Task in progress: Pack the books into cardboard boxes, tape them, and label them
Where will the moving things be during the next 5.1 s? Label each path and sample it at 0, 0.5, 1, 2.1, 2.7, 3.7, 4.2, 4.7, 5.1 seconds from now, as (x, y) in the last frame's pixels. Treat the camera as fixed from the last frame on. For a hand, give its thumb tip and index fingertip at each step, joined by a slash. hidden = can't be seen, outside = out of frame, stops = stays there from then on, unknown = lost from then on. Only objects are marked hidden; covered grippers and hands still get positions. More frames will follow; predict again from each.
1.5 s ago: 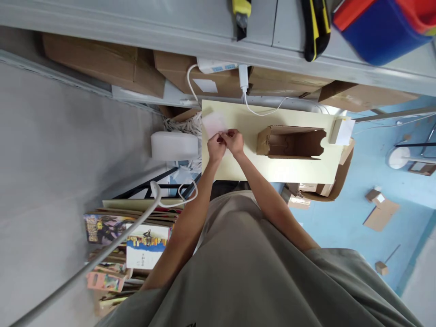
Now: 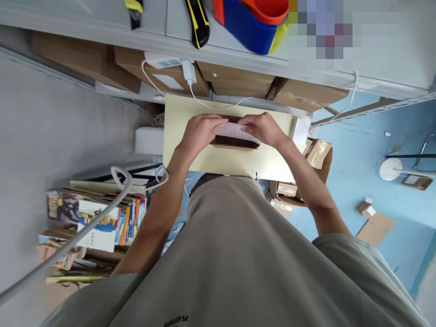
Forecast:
small brown cardboard box: (235, 140) (235, 140) (235, 140) (225, 137) (229, 135) (227, 142) (212, 136) stops
pink book in white wrapping: (234, 131) (233, 141) (233, 137) (233, 137) hidden hidden hidden hidden hidden
orange and blue tape dispenser: (252, 22) (252, 22) (252, 22) (252, 22) (252, 22) (252, 22) (252, 22) (251, 6) (222, 132)
left hand: (223, 125)/(229, 123) (226, 138)/(228, 141) (203, 134)/(206, 126) (221, 154)/(207, 117) (218, 137)/(217, 127) (209, 139)/(209, 139) (205, 88)/(212, 87) (209, 106)/(217, 100) (211, 154)/(211, 150)
right hand: (240, 128)/(237, 127) (238, 138)/(236, 140) (264, 140)/(263, 132) (248, 151)/(250, 138) (249, 141)/(251, 129) (250, 144)/(250, 143) (254, 72)/(258, 52) (237, 40)/(259, 30) (207, 146)/(218, 138)

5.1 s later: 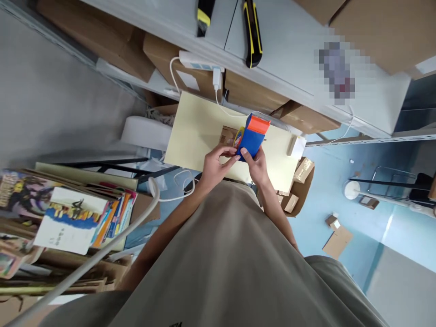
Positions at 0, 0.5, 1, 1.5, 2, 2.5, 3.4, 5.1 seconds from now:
small brown cardboard box: (230, 139) (230, 139) (230, 139) (230, 139) (230, 139) (230, 139) (217, 138) (236, 152)
orange and blue tape dispenser: (252, 138) (233, 151) (229, 158) (228, 155) (234, 141) (232, 140) (238, 143) (217, 133)
left hand: (241, 155)/(237, 152) (214, 137)/(220, 143) (217, 139)/(217, 146) (218, 138)/(216, 146) (209, 133)/(207, 139) (216, 134)/(215, 141) (224, 147)/(218, 130) (229, 146)/(228, 142)
right hand: (241, 147)/(242, 142) (229, 162)/(233, 157) (225, 170)/(234, 164) (221, 159)/(237, 161) (220, 144)/(245, 151) (217, 142)/(239, 150) (222, 144)/(241, 141) (203, 137)/(218, 135)

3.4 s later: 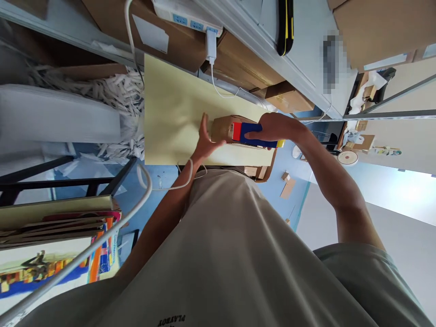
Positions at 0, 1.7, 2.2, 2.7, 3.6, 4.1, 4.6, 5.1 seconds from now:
small brown cardboard box: (228, 130) (243, 141) (242, 142) (240, 143) (245, 138) (249, 138) (244, 138) (241, 137)
orange and blue tape dispenser: (254, 134) (233, 126) (242, 130) (243, 132) (271, 142) (288, 149) (263, 146) (258, 147)
left hand: (228, 137)/(211, 116) (226, 134)/(224, 129) unknown
right hand: (241, 138)/(255, 132) (220, 132)/(232, 127) (228, 132)/(241, 130) (228, 136)/(242, 134) (258, 145)/(270, 148) (279, 149)/(291, 154) (261, 148)/(264, 147) (257, 149)/(258, 151)

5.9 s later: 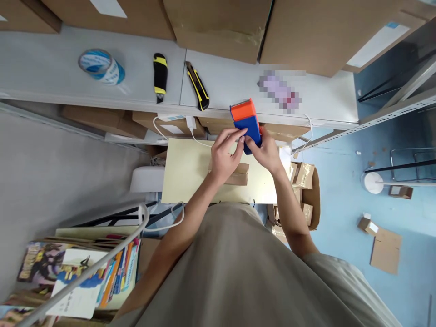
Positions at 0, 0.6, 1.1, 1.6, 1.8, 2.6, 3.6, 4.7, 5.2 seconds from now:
small brown cardboard box: (235, 174) (228, 172) (228, 177) (225, 175) stops
orange and blue tape dispenser: (247, 125) (256, 169) (256, 173) (249, 182) (249, 203) (253, 220) (265, 212) (266, 189) (263, 187)
left hand: (241, 139)/(246, 130) (218, 170)/(212, 177) (215, 175)/(210, 174) unknown
right hand: (244, 135)/(249, 133) (252, 174)/(255, 173) (256, 173)/(252, 177) (247, 188)/(250, 184) (248, 211)/(253, 200) (254, 232)/(254, 219) (264, 221)/(268, 206) (260, 195)/(269, 187) (258, 194)/(266, 186)

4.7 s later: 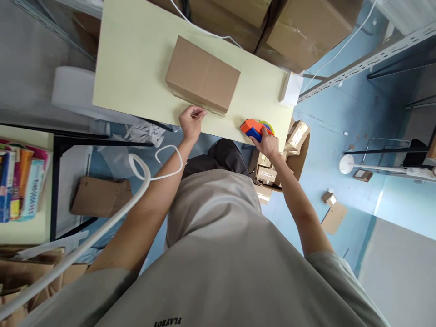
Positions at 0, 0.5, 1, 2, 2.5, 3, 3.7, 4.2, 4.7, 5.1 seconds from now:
small brown cardboard box: (203, 75) (203, 75) (200, 53) (201, 62) (195, 68) (198, 74) (197, 77) (196, 83) (194, 84) (193, 86)
orange and blue tape dispenser: (257, 130) (255, 125) (245, 125) (237, 100) (212, 111) (263, 109) (234, 100) (247, 101) (242, 97) (242, 97)
right hand: (249, 134)/(261, 130) (247, 131)/(258, 127) (239, 135)/(243, 129) (236, 110)/(235, 99) (209, 116)/(200, 118) (254, 116)/(258, 111) (232, 108)/(232, 101) (243, 111)/(243, 102) (241, 107)/(242, 96) (239, 106)/(241, 97)

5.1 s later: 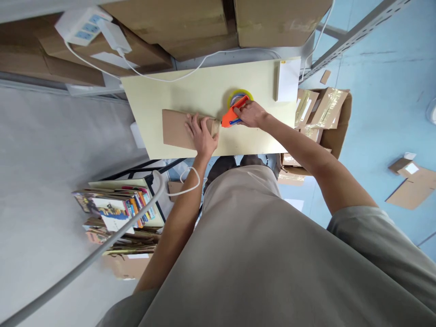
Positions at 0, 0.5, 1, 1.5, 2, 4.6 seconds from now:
small brown cardboard box: (190, 130) (190, 130) (191, 130) (156, 140) (156, 140) (209, 116)
orange and blue tape dispenser: (236, 109) (237, 97) (231, 98) (207, 72) outside outside
left hand: (221, 135)/(208, 118) (219, 137)/(209, 120) (218, 136)/(210, 120) (178, 83)/(184, 84) (136, 22)/outside (201, 121)/(202, 123)
right hand: (235, 121)/(236, 107) (235, 106)/(237, 97) (226, 111)/(232, 109) (195, 90)/(209, 83) outside (245, 114)/(243, 115)

